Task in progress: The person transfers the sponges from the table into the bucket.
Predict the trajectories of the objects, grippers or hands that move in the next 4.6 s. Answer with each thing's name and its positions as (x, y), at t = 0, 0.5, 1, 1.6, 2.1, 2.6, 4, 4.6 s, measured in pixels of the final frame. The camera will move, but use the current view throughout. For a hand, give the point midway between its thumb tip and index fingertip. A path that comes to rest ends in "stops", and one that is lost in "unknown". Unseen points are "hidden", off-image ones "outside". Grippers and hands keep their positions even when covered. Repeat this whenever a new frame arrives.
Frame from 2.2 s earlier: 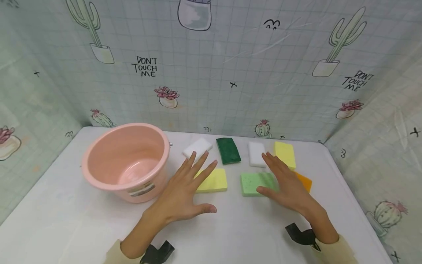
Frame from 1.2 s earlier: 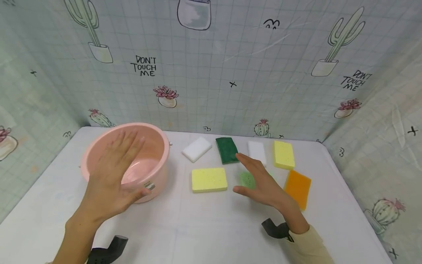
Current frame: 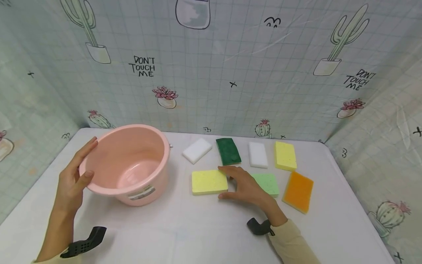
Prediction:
large pale yellow sponge: (210, 182) (210, 182) (210, 183) (212, 180) (216, 161) (202, 148) (125, 167) (127, 170)
right hand: (218, 183) (218, 183) (219, 185) (221, 181) (226, 166) (216, 153) (138, 164) (137, 166)

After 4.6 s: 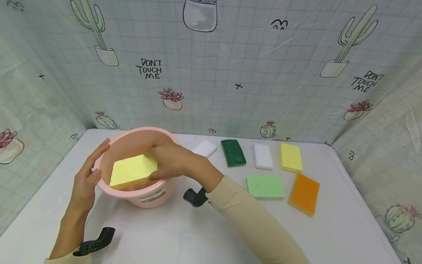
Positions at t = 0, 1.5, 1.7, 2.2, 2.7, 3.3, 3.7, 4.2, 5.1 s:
large pale yellow sponge: (134, 171) (146, 182) stops
right hand: (144, 167) (162, 150) (173, 146) (195, 154) (201, 155) (200, 153) (202, 154) (204, 155) (208, 158)

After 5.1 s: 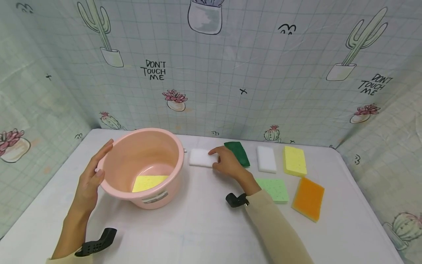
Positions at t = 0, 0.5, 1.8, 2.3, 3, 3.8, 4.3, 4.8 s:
white sponge: (204, 158) (205, 159) (205, 141) (188, 136) (146, 153) (133, 165) (130, 168) (131, 168)
right hand: (211, 160) (210, 165) (210, 148) (196, 145) (154, 160) (138, 170) (135, 170) (139, 167)

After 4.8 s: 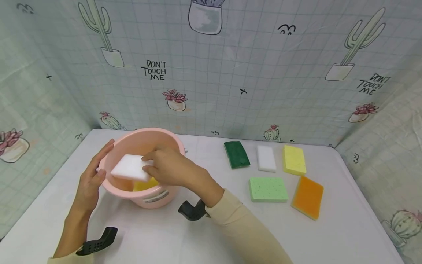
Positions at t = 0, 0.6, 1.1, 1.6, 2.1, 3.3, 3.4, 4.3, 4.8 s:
white sponge: (132, 168) (145, 181) stops
right hand: (141, 166) (145, 161) (164, 157) (194, 154) (221, 161) (274, 180) (276, 181) (277, 192) (277, 194)

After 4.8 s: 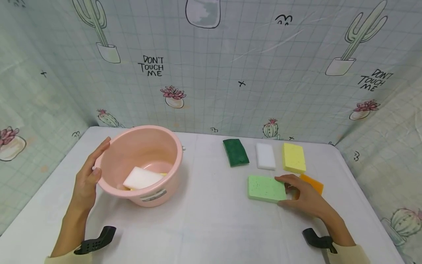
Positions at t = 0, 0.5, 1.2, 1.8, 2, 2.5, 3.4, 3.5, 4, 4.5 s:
light green sponge: (267, 188) (265, 186) (251, 172) (226, 158) (218, 153) (185, 145) (136, 153) (135, 154) (130, 160) (130, 162)
right hand: (276, 192) (277, 189) (263, 178) (240, 165) (232, 159) (200, 151) (147, 158) (144, 158) (134, 162) (144, 158)

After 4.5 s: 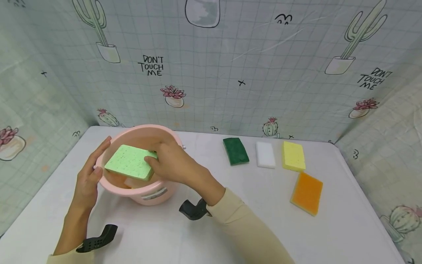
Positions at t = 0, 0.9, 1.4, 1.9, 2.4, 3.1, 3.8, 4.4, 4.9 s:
light green sponge: (131, 162) (144, 175) stops
right hand: (145, 157) (148, 157) (164, 148) (198, 143) (220, 146) (235, 154) (237, 158) stops

